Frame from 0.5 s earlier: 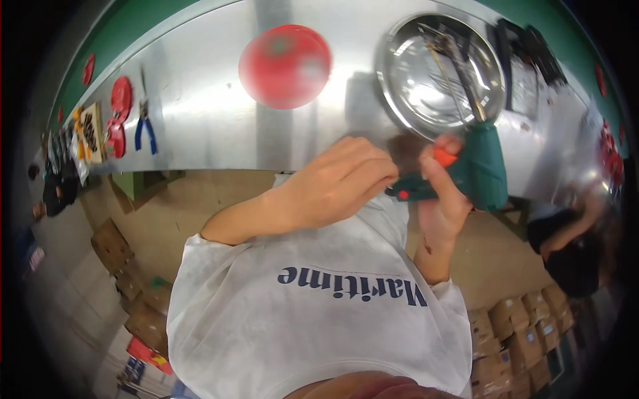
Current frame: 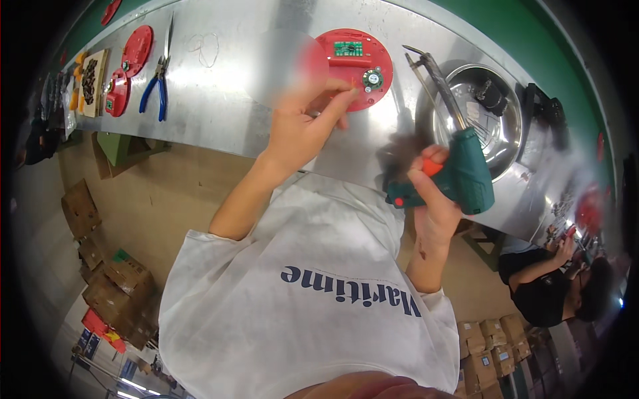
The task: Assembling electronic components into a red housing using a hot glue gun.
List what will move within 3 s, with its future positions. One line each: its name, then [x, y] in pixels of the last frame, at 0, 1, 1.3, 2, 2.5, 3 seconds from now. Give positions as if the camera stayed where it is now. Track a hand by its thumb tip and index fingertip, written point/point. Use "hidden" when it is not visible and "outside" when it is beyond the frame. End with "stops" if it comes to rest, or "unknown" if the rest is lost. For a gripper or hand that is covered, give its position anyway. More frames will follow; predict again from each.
green soldering gun with orange trigger: [465, 170] [413, 146] [405, 141] [409, 140] [406, 139] [433, 168]
round red housing with circuit board: [347, 69] [331, 127] stops
thin yellow wire: hidden [346, 164] [346, 158] [352, 161] [352, 161] [336, 127]
left hand: [347, 98]/[348, 91] [331, 163]/[335, 160] [333, 164]/[340, 157] [344, 168]/[344, 160] [343, 167]/[346, 159] [332, 137]/[331, 131]
right hand: [412, 178]/[438, 150] [363, 167]/[381, 139] [356, 165]/[372, 137] [359, 161]/[374, 136] [361, 155]/[372, 136] [400, 171]/[400, 156]

